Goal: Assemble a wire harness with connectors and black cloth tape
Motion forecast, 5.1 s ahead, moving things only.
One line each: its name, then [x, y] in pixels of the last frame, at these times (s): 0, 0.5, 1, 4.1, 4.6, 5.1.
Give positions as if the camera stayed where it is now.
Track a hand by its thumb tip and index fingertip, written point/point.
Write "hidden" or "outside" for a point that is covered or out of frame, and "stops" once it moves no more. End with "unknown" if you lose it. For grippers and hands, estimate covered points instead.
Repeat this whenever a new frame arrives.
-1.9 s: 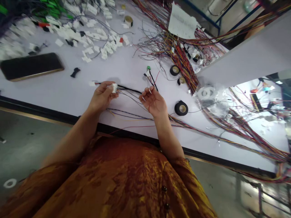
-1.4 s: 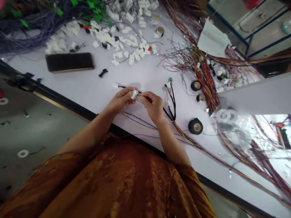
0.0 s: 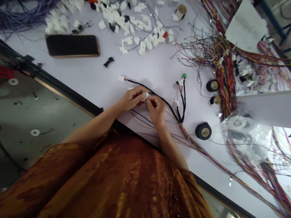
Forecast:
thin black wire: [221, 144] [225, 144] [229, 144] [212, 123] [204, 118] [206, 120]
right hand: [148, 99]/[147, 104] [146, 99]/[146, 106] [220, 147]/[216, 146] [194, 142]/[190, 142] [203, 142]/[201, 142] [197, 142]/[198, 146]

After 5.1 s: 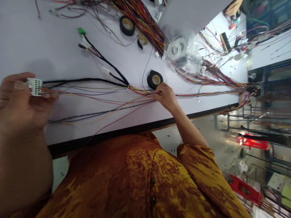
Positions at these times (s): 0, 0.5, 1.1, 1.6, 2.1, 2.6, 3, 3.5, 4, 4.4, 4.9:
multicolored wire harness with black taped branches: [129, 86] [133, 89] [131, 94] [129, 90] [129, 92] [109, 91] [104, 91] [107, 91] [106, 90] [109, 90] [110, 89]
large white multi-pin connector: hidden hidden [40, 84] [37, 83] [37, 84] [22, 89] [23, 88] [27, 90] [27, 90] [39, 90] [32, 90]
thin black wire: [146, 67] [161, 95] [166, 99] [149, 111] [176, 94] [113, 91] [49, 88] [48, 89] [51, 92] [58, 92] [59, 92]
right hand: [153, 93]/[156, 96] [187, 76]/[176, 90] [185, 85]/[181, 94] [159, 116]/[161, 118] [247, 61]/[235, 79] unknown

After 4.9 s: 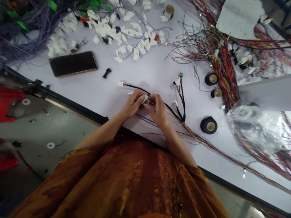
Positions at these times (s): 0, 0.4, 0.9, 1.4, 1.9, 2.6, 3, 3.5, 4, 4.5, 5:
multicolored wire harness with black taped branches: [184, 122] [185, 123] [186, 125] [187, 123] [188, 129] [191, 130] [192, 131] [190, 133] [191, 138] [197, 137] [200, 136]
large white multi-pin connector: [145, 99] [142, 95] [137, 95] [140, 96] [141, 95] [149, 109] [151, 104] [144, 104] [148, 93] [147, 108] [150, 113]
large black cloth tape roll: [209, 125] [209, 125] [205, 124] [164, 104] [148, 105] [162, 99] [166, 103] [168, 104] [175, 119] [177, 108] hidden
left hand: [146, 95]/[146, 96] [144, 97]/[145, 94] [145, 99]/[142, 101] [149, 99]/[144, 101] [151, 99]/[147, 100] [157, 109]/[153, 107] [161, 107]/[153, 104] [155, 109]/[150, 107] [167, 104]/[164, 106] [168, 114]/[166, 113] [172, 116]/[168, 114]
right hand: [147, 103]/[147, 101] [148, 102]/[146, 105] [204, 118]/[202, 117] [173, 102]/[170, 97] [147, 119]/[147, 112] [164, 104]/[172, 95] [167, 113]/[175, 103] [172, 105]/[173, 100] [173, 123]/[178, 113] [181, 113]/[183, 105] unknown

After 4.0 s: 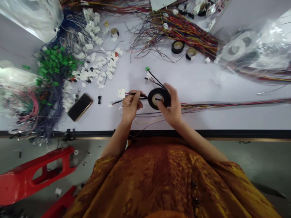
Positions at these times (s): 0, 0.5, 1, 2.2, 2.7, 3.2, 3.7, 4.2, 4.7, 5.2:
multicolored wire harness with black taped branches: [181, 105] [181, 101] [184, 98] [196, 98] [203, 98] [189, 99] [174, 94] [171, 93] [166, 91] [168, 89]
large white multi-pin connector: [121, 93] [122, 102] [124, 105] [132, 122] [124, 117] [121, 87] [124, 86] [124, 91] [126, 87] [141, 62]
large black cloth tape roll: [159, 99] [155, 90] hidden [166, 91] [169, 90] [175, 95] [169, 97] [184, 91] [199, 80] [199, 80]
left hand: [141, 92]/[143, 95] [141, 98]/[144, 98] [144, 96]/[146, 98] [167, 105]/[168, 104] [170, 104]/[170, 104] [169, 94]/[166, 96] [164, 94]/[161, 95] [160, 95]/[157, 94] [160, 96]/[158, 90] [146, 115]/[143, 105]
right hand: [157, 102]/[157, 93] [158, 91]/[159, 85] unknown

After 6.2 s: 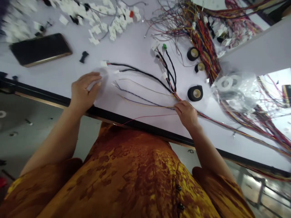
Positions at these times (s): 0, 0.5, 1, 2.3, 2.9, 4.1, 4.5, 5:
multicolored wire harness with black taped branches: [175, 93] [174, 90] [174, 90] [174, 94] [169, 96] [175, 96] [172, 96] [170, 95]
small white multi-pin connector: hidden hidden hidden [84, 84] [107, 111] [119, 106] [116, 103] [116, 102]
left hand: [101, 84]/[103, 77] [56, 37]/[63, 38] [80, 30]/[81, 22] [80, 82]/[83, 78] [105, 109]/[108, 108] [118, 104]/[120, 104] [113, 99]/[115, 101] [115, 100]/[116, 101]
right hand: [175, 107]/[173, 108] [170, 103]/[171, 105] [169, 101]/[169, 102] [148, 118]/[147, 115] [124, 97]/[129, 100] [126, 86]/[132, 89] [122, 105]/[124, 108] [123, 105]/[125, 109]

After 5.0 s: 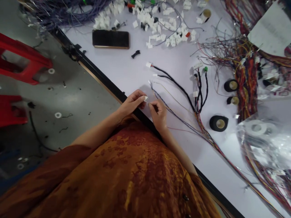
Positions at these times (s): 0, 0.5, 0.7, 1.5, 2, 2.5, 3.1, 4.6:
small white multi-pin connector: [145, 99] [147, 102] [147, 100] [145, 99] [145, 99] [146, 98] [147, 91] [147, 99]
left hand: [146, 97]/[145, 98] [150, 103]/[148, 102] [149, 102]/[147, 101] [144, 98]/[143, 98] [145, 98]/[144, 99] [146, 97]/[144, 97] [148, 88]/[147, 89] [148, 97]/[148, 97]
right hand: [150, 104]/[150, 108] [149, 107]/[149, 110] [149, 106]/[149, 110] [174, 90]/[171, 92] [162, 101]/[162, 104] [170, 92]/[174, 92] [159, 94]/[163, 93] [169, 91]/[169, 94]

